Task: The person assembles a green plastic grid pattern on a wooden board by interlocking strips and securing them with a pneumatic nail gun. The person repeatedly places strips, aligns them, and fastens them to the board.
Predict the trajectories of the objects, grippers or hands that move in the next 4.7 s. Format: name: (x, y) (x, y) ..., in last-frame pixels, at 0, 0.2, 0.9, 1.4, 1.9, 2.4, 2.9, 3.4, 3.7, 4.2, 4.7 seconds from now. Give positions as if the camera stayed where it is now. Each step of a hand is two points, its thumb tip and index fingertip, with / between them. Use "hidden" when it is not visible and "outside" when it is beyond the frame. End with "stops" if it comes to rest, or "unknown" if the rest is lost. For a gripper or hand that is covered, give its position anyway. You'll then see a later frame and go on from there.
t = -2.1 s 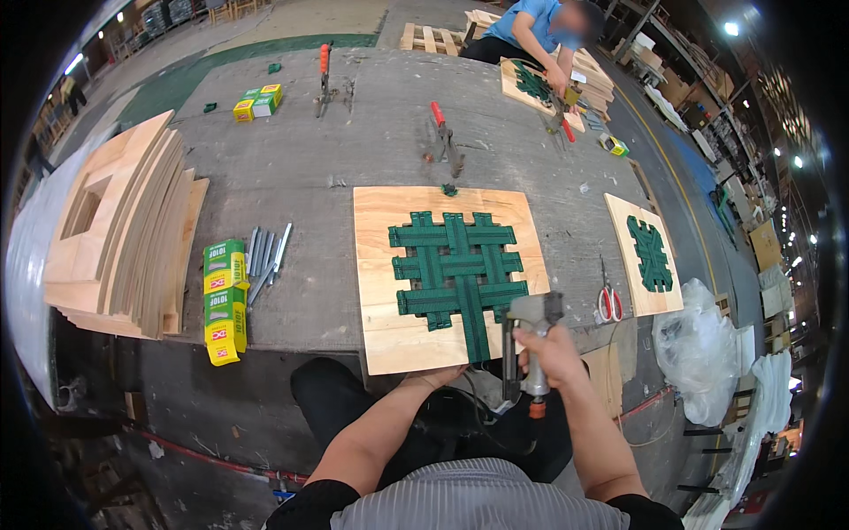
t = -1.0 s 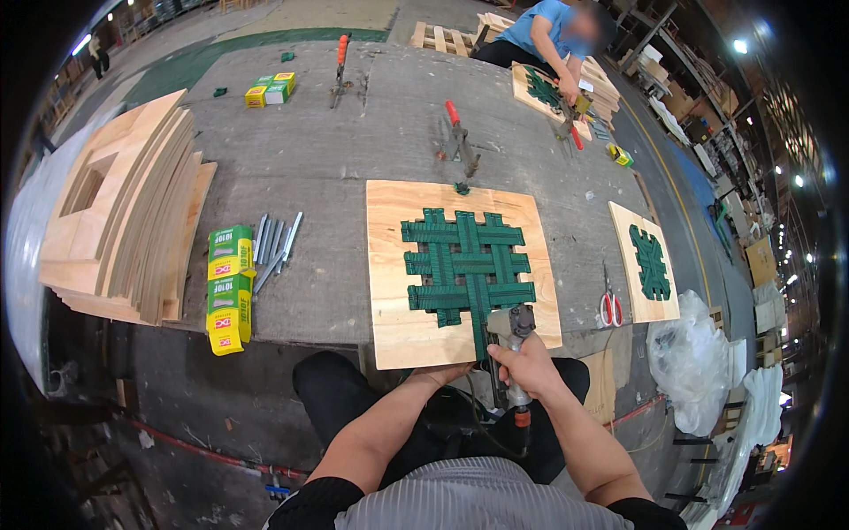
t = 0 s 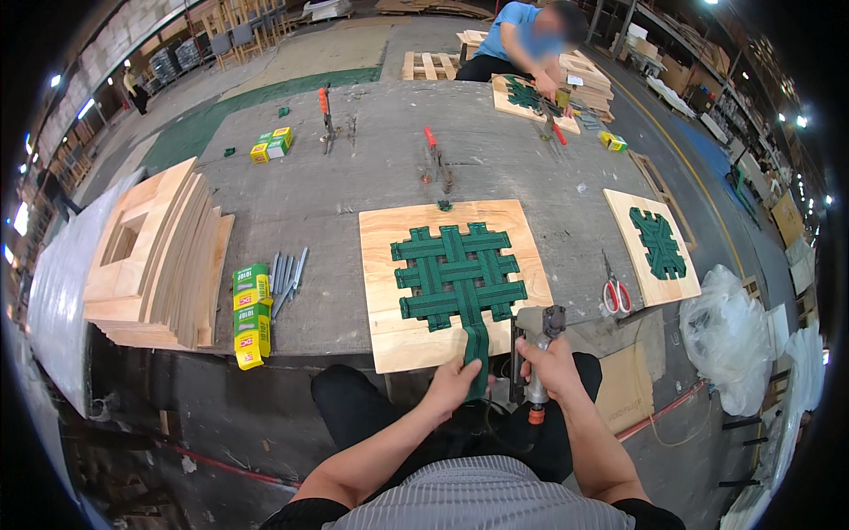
gray pneumatic staple gun: (536, 342) (525, 341) (505, 335) (499, 334) (491, 337) (590, 285) (587, 278) stops
red and white handled scissors: (614, 288) (614, 288) (614, 288) (614, 288) (614, 288) (614, 288) (606, 272) (626, 294) (545, 324) (506, 319) (502, 323)
long green webbing strap: (476, 351) (457, 345) (450, 339) (452, 337) (450, 338) (438, 338) (437, 339) (463, 341) (444, 338) (448, 341) (471, 345)
left hand: (479, 361)/(486, 365) (466, 301)/(474, 308) (463, 284)/(472, 290) (463, 282)/(472, 289) (461, 281)/(470, 288) (450, 279)/(459, 290) (451, 279)/(455, 291) (469, 310)/(477, 318) (452, 286)/(460, 293) (458, 297)/(464, 306) (473, 328)/(478, 337)
right hand: (517, 343)/(521, 338) (506, 343)/(510, 338) (486, 341)/(492, 335) (480, 343)/(487, 340) (473, 345)/(480, 336) (584, 263)/(584, 266) (591, 280)/(600, 273) (625, 302)/(636, 276) (546, 338)/(545, 311) (513, 330)/(505, 311) (502, 334)/(497, 312)

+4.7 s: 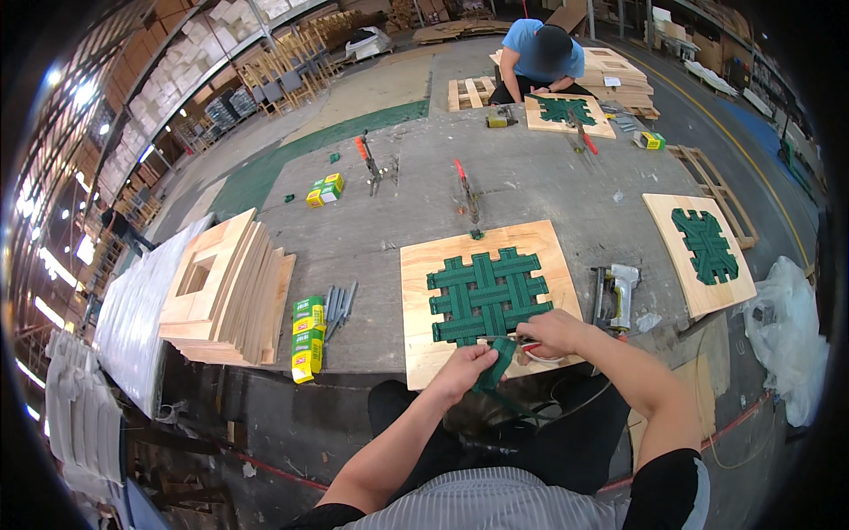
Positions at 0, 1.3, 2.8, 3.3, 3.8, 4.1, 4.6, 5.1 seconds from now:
red and white handled scissors: (528, 346) (654, 292) stops
wooden board with green woven grid: (488, 298) (467, 303) stops
long green webbing strap: (495, 367) (423, 402) (475, 327) (503, 333) (507, 329) (511, 327) (499, 334) (497, 330)
left hand: (496, 351)/(503, 359) (393, 362)/(405, 374) (477, 308)/(470, 308) (449, 285)/(452, 286) (450, 290)/(454, 289) (458, 283)/(457, 287) (449, 286)/(450, 289) (441, 254)/(438, 245)
right hand: (528, 356)/(524, 335) (536, 368)/(542, 362) (479, 328)/(480, 317) (472, 302)/(473, 309) (472, 286)/(475, 301) (469, 284)/(468, 300) (468, 316)/(461, 317) (533, 362)/(548, 351)

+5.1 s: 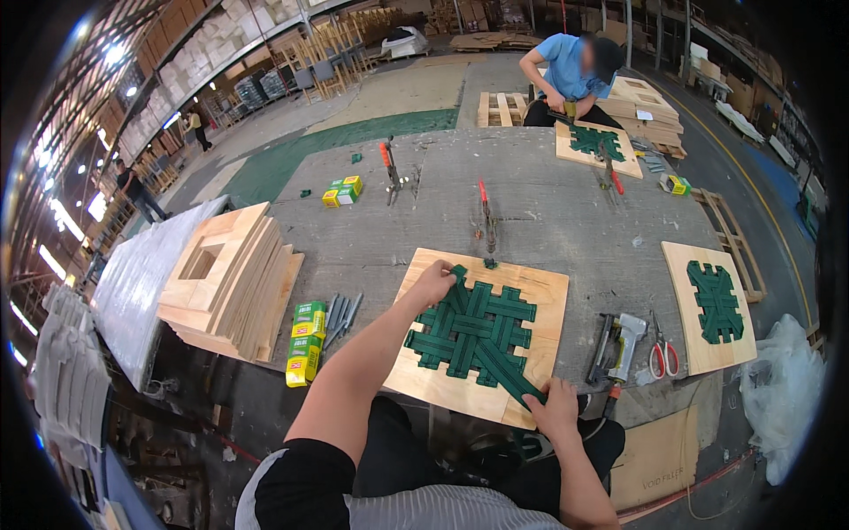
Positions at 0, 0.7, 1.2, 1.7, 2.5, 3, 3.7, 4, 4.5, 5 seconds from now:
gray pneumatic staple gun: (621, 346) (621, 346) (621, 346) (621, 346) (621, 346) (621, 346) (621, 346) (628, 345) (613, 317) (467, 277)
left hand: (455, 278)/(454, 267) (443, 271)/(442, 276) (459, 288)/(458, 292) (452, 292)/(455, 297) (425, 292)/(424, 282) (450, 301)/(444, 282) stops
right hand: (529, 399)/(546, 391) (533, 419)/(545, 420) (478, 290)/(477, 285) (466, 295)/(464, 287) (452, 282)/(453, 279) (449, 278)/(453, 276) (637, 320)/(643, 320) (626, 353)/(641, 356) (619, 295)/(628, 293) (456, 273)/(462, 270)

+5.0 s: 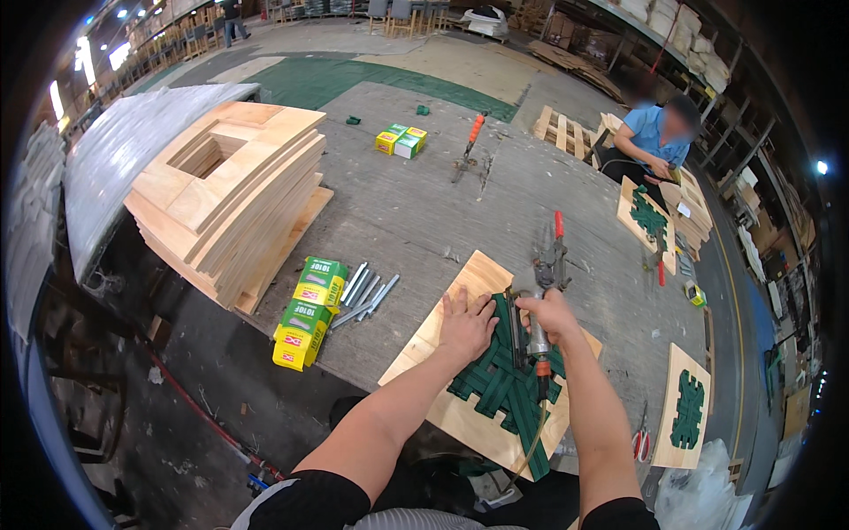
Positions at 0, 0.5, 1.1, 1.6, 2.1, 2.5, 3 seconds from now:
gray pneumatic staple gun: (536, 315) (525, 310) (523, 313) (520, 315) (522, 311) (537, 314) (611, 424)
left hand: (495, 319)/(492, 298) (496, 319)/(492, 299) (493, 317)/(491, 300) (487, 318)/(486, 305) (487, 318)/(487, 305) (489, 319)/(489, 305) (475, 319)/(482, 303)
right hand: (518, 301)/(521, 298) (508, 303)/(513, 301) (505, 305)/(509, 306) (502, 310)/(504, 310) (505, 308)/(511, 301) (516, 307)/(521, 302) (622, 399)/(615, 403)

